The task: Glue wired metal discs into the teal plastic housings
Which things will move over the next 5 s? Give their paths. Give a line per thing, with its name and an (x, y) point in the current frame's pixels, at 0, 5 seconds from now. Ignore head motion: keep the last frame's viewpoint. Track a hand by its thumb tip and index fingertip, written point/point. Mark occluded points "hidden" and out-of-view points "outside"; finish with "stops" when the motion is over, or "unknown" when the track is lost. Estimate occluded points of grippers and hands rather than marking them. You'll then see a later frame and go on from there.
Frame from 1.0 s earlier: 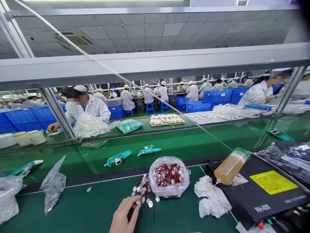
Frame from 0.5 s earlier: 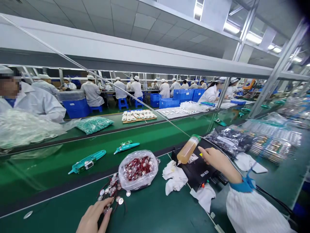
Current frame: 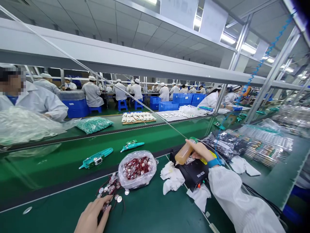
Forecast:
amber glue cartridge with green cap: (186, 151) (201, 146)
right hand: (187, 144)/(188, 148) (208, 142)/(206, 144)

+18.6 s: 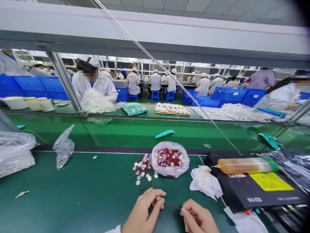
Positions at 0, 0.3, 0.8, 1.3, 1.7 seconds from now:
left hand: (160, 201)/(166, 197) (161, 201)/(166, 197) (160, 199)/(165, 196) (162, 200)/(164, 203) (160, 198)/(164, 199)

